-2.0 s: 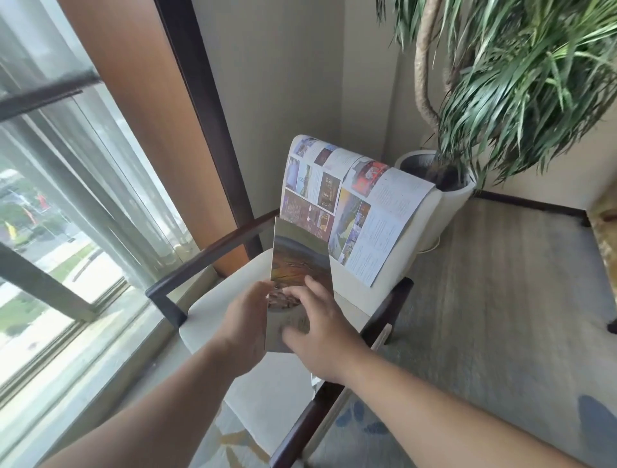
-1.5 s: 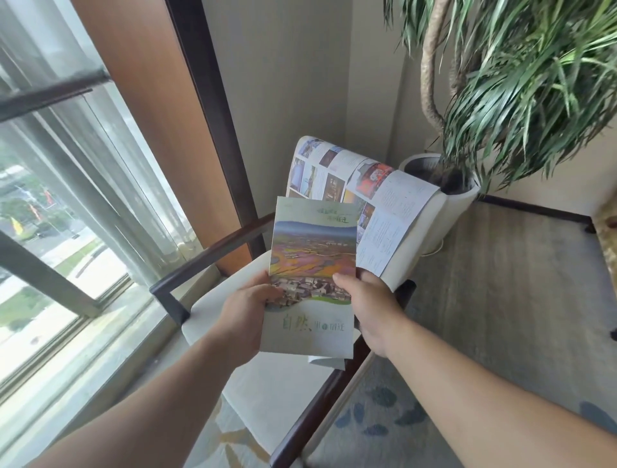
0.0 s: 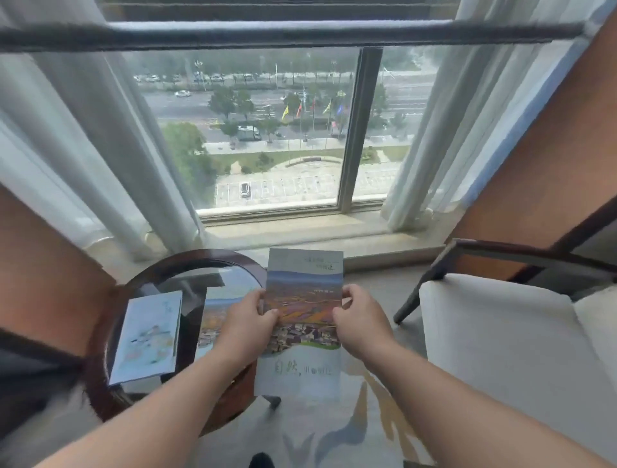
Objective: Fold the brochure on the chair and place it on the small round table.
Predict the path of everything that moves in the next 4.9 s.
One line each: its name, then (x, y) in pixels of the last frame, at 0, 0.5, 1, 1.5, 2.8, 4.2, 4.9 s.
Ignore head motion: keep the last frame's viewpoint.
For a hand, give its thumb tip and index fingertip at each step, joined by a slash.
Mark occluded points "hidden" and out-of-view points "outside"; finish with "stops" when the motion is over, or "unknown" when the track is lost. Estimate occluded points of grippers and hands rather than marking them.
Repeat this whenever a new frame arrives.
brochure with colorful fields cover: (302, 321) (197, 324) (214, 310) (216, 309) (231, 319) hidden hidden
left hand: (276, 306)/(270, 290) (192, 326)/(190, 316) (208, 317)/(204, 309) (211, 317)/(202, 306) (297, 339)/(291, 329) outside outside
right hand: (342, 308)/(333, 300) (229, 320)/(237, 303) (237, 317)/(241, 308) (234, 323)/(245, 302) (315, 334)/(320, 301) outside outside

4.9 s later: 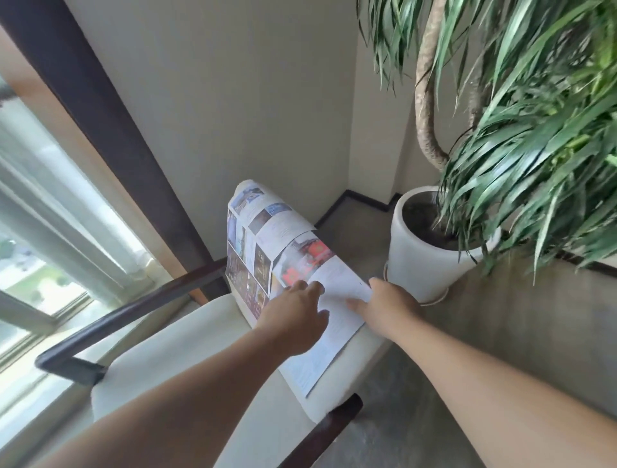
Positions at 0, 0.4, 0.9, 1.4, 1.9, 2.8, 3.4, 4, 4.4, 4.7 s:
brochure with statue cover: (323, 294) (336, 315) (349, 299) (306, 285) (337, 278) (306, 286) (294, 289) (269, 299) (171, 330) outside
left hand: (324, 305)/(320, 284) (369, 276)/(336, 270) (321, 277)/(329, 277) (271, 266)/(293, 254) (255, 278)/(263, 284) (269, 266)/(278, 260) (268, 260)/(278, 264) (234, 275)/(220, 257) (122, 329)/(136, 307) outside
right hand: (345, 295)/(367, 294) (373, 325)/(372, 317) (391, 281)/(405, 282) (371, 262)/(342, 288) (378, 252)/(379, 245) (311, 258)/(316, 260) (319, 255)/(306, 243) (300, 267)/(286, 255) (194, 285)/(202, 272) outside

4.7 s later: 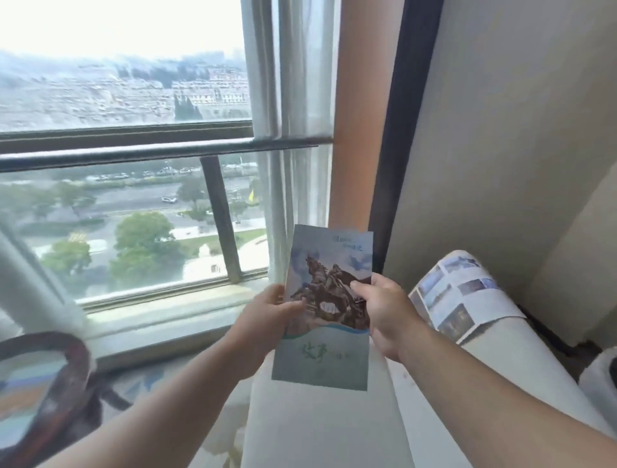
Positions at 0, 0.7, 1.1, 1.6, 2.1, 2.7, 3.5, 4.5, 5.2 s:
brochure with statue cover: (326, 307) outside outside outside outside outside hidden hidden hidden
left hand: (306, 309)/(307, 296) outside outside outside outside outside (229, 346)/(237, 328) (451, 324)/(448, 310) (478, 308)/(471, 299)
right hand: (350, 284)/(340, 284) outside outside (4, 383)/(15, 377) (10, 391)/(23, 389) (18, 376)/(43, 370) (261, 363)/(266, 359) (512, 329)/(514, 325) (495, 303)/(508, 308)

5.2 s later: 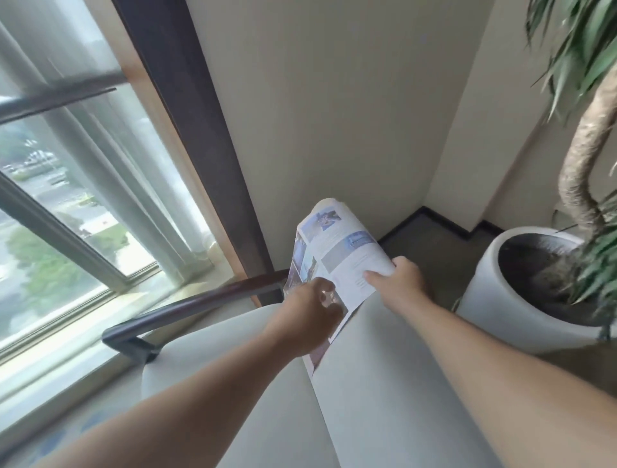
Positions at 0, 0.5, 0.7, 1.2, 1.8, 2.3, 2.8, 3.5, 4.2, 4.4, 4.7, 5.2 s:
brochure with brown wine jar cover: (333, 262) (351, 279) (345, 278) (334, 258) (271, 256) (153, 277) outside outside hidden hidden outside outside
left hand: (338, 301)/(334, 282) (341, 296)/(348, 286) (331, 300)/(343, 283) (281, 300)/(294, 282) (232, 262)/(242, 258) (11, 310)/(22, 298) outside unknown
right hand: (367, 271)/(384, 271) (342, 318)/(338, 308) (376, 277)/(386, 266) (391, 240)/(379, 260) (287, 242)/(289, 243) (113, 255)/(100, 245) outside unknown

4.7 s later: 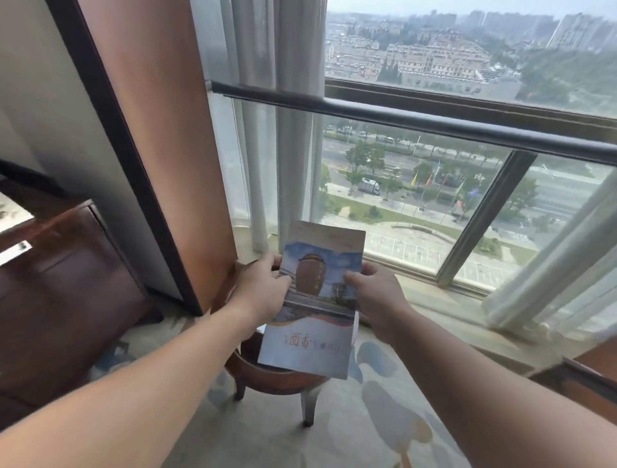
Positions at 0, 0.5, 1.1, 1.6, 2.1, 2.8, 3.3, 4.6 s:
brochure with brown wine jar cover: (315, 297) (321, 248) (305, 302) (308, 311) stops
left hand: (287, 273)/(295, 265) (301, 239)/(305, 231) (292, 295)/(293, 291) (299, 309)/(297, 302) (303, 310)/(297, 292) (320, 318)/(316, 305) (314, 348)/(315, 318) (311, 332)/(309, 306)
right hand: (346, 278)/(339, 273) (343, 246)/(339, 243) (327, 306)/(333, 300) (321, 315)/(332, 311) (321, 317)/(337, 305) (325, 316)/(332, 295) (322, 325)/(333, 300) (318, 330)/(333, 299)

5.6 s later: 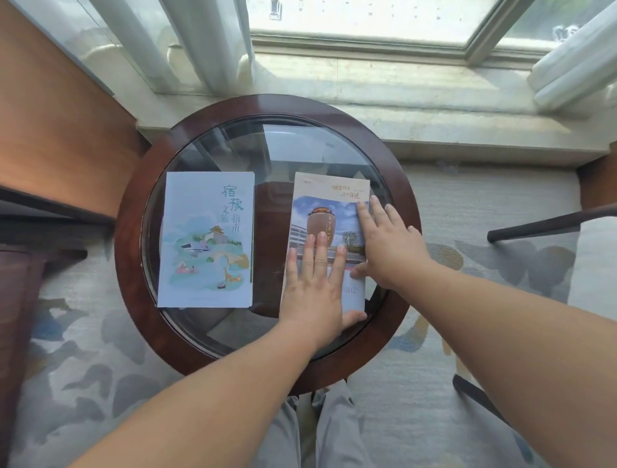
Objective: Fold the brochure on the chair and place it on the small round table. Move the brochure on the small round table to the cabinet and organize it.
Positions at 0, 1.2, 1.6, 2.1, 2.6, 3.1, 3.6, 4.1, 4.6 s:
light blue illustrated guide booklet: (207, 238) (213, 246) (247, 211) (330, 244) (327, 245) (320, 241) outside hidden hidden
left hand: (368, 305)/(339, 239) (179, 226)/(162, 227) (212, 182)/(207, 188) (308, 228)/(280, 216) (311, 235)/(274, 224) (302, 229)/(302, 221) outside unknown
right hand: (349, 267)/(364, 197) (224, 254)/(237, 254) (283, 209)/(289, 205) (362, 248)/(370, 240) (358, 247)/(363, 245) (343, 226)/(350, 235) (8, 248)/(22, 242) unknown

